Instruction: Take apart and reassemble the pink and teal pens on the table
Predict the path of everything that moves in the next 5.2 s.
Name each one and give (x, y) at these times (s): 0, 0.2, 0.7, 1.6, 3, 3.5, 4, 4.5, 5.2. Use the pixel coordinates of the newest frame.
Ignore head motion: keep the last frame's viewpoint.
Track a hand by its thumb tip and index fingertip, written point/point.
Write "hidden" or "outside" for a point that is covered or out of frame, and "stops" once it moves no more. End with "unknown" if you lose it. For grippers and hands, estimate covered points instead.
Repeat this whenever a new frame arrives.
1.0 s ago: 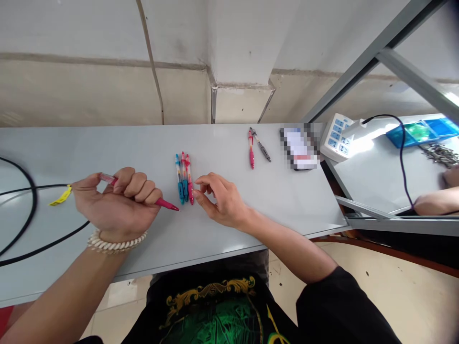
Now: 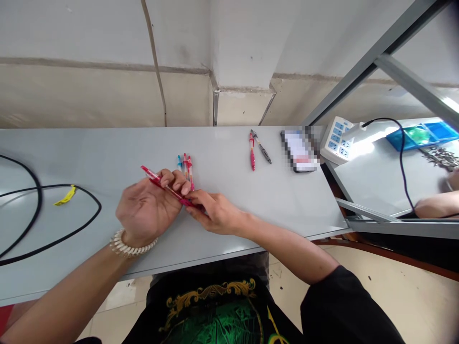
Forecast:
pink pen: (169, 188) (206, 156) (246, 156) stops
pink pen: (191, 172) (191, 172) (191, 172) (207, 174) (173, 181) (179, 180) (179, 180) (179, 183) (180, 175)
left hand: (147, 176)/(164, 188) (166, 172)/(165, 163) (186, 176)/(182, 171) (195, 186)/(199, 180) (171, 168)/(175, 173) (172, 167)/(177, 172) (170, 166)/(175, 170) (171, 167)/(177, 172) (158, 157)/(169, 168)
right hand: (188, 209)/(183, 201) (216, 176)/(214, 171) (199, 190)/(197, 183) (212, 191)/(206, 192) (215, 186)/(195, 180) (199, 187)/(194, 183) (198, 187)/(196, 179) (205, 184)/(197, 189) (211, 178)/(199, 176)

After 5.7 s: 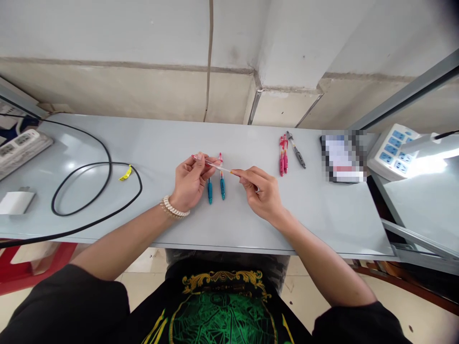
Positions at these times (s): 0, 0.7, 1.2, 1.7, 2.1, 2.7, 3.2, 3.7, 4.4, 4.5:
pink pen: (222, 169) (226, 171) (223, 170) (223, 171) (220, 171) (224, 174) (221, 173) (227, 175) (228, 176) (242, 163)
left hand: (202, 149)/(207, 158) (214, 157)/(213, 162) (210, 155)/(211, 161) (210, 156)/(212, 162) (211, 157)/(212, 164) (210, 156)/(213, 163) (207, 155)/(209, 162) (214, 158)/(221, 168) (197, 149)/(215, 165) (196, 149)/(212, 150)
right hand: (245, 178)/(230, 174) (234, 179)/(232, 175) (240, 178)/(234, 175) (241, 178)/(235, 176) (237, 176)/(237, 189) (274, 156)/(274, 172) (319, 142)/(324, 160) (236, 182)/(230, 184) (231, 186)/(230, 182) (248, 174)/(245, 169)

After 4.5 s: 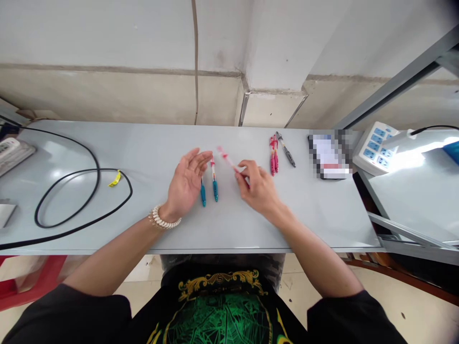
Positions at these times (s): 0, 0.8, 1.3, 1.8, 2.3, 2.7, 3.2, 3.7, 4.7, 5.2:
pink pen: (232, 164) (270, 162) stops
pink pen with teal grip: (214, 180) (218, 174) (207, 180) (209, 175) (212, 175) (210, 172) (214, 172) (207, 171) (212, 176) (214, 175)
left hand: (185, 153)/(202, 153) (212, 170)/(207, 168) (187, 153)/(203, 155) (192, 155)/(202, 161) (202, 161)/(204, 168) (197, 158)/(199, 164) (202, 161)/(202, 167) (183, 150)/(192, 166) (178, 154)/(188, 149) (193, 155)/(202, 166)
right hand: (239, 174)/(236, 169) (222, 191)/(216, 187) (220, 193)/(216, 185) (219, 186)/(215, 188) (226, 181)/(220, 186) (222, 180)/(220, 172) (220, 181)/(219, 170) (234, 179)/(213, 174) (228, 183)/(212, 179) (228, 184)/(219, 176)

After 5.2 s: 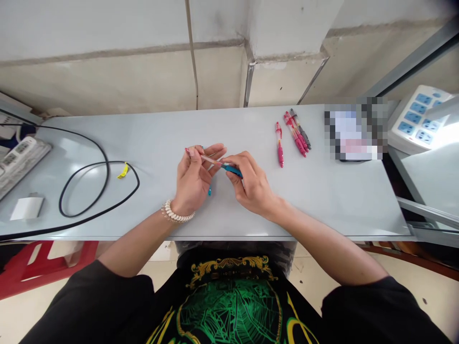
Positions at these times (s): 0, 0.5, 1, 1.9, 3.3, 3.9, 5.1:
pink pen with teal grip: (214, 161) (218, 158) (219, 157) (206, 171) (279, 136) stops
teal pen: (209, 189) (209, 189) (209, 189) (209, 189) (218, 154) stops
left hand: (192, 142)/(203, 153) (201, 146)/(208, 151) (202, 145)/(207, 151) (175, 136)/(187, 161) (219, 147)/(215, 151) (219, 150)/(214, 151) (219, 150)/(208, 150)
right hand: (232, 171)/(221, 163) (232, 164)/(233, 154) (237, 160)/(233, 156) (216, 182)/(215, 177) (232, 162)/(226, 156) (230, 159)/(229, 156) (240, 162)/(227, 156)

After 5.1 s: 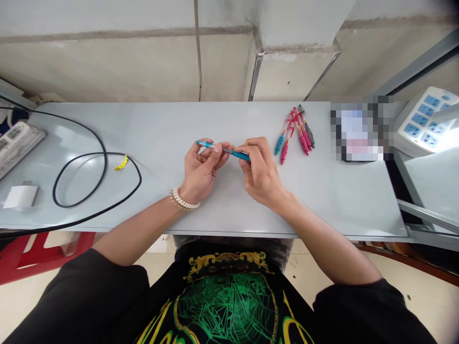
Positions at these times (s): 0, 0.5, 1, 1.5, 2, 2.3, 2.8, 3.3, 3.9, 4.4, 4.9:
teal pen: (224, 150) (222, 148) (222, 149) (204, 151) (199, 155) (215, 157) (219, 150) hidden hidden hidden hidden
bunch of pens: hidden hidden hidden hidden hidden (291, 131) (234, 142) (224, 162) (227, 165) (224, 174) (225, 166)
left hand: (224, 144)/(212, 144) (223, 143)/(210, 143) (222, 143)/(209, 143) (185, 117)/(200, 147) (178, 118)/(197, 139) (226, 161)/(222, 142) (233, 156)/(224, 140) (245, 171)/(225, 147) (249, 164)/(236, 157) (249, 172)/(241, 171) (255, 171)/(238, 157)
right hand: (245, 157)/(231, 151) (246, 149)/(240, 149) (235, 157)/(236, 153) (225, 165)/(225, 171) (246, 151)/(247, 147) (279, 134)/(294, 110) (230, 155)/(229, 129) (214, 176)/(227, 143) (209, 177)/(223, 145) (210, 176)/(208, 167) (210, 176)/(207, 163)

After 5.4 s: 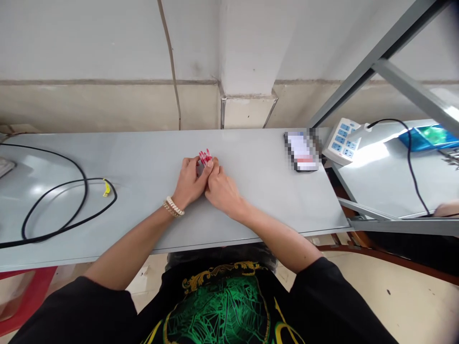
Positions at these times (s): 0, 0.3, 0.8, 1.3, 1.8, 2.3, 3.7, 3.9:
gray pen: (262, 147) (262, 147) (262, 147) (223, 171) (222, 171) (203, 161) (207, 159) (209, 163)
bunch of pens: (206, 164) (203, 170) (210, 179) stops
left hand: (211, 162)/(205, 163) (208, 170)/(207, 159) (211, 172)/(212, 159) (219, 184)/(219, 163) (219, 184)/(218, 162) (204, 161)/(203, 154) (191, 153)/(191, 158) (190, 153)/(195, 157)
right hand: (209, 182)/(209, 160) (203, 193)/(206, 165) (223, 187)/(211, 175) (225, 184)/(218, 176) (223, 185)/(218, 177) (216, 176)/(212, 170) (224, 164)/(215, 164) (221, 165)/(214, 165)

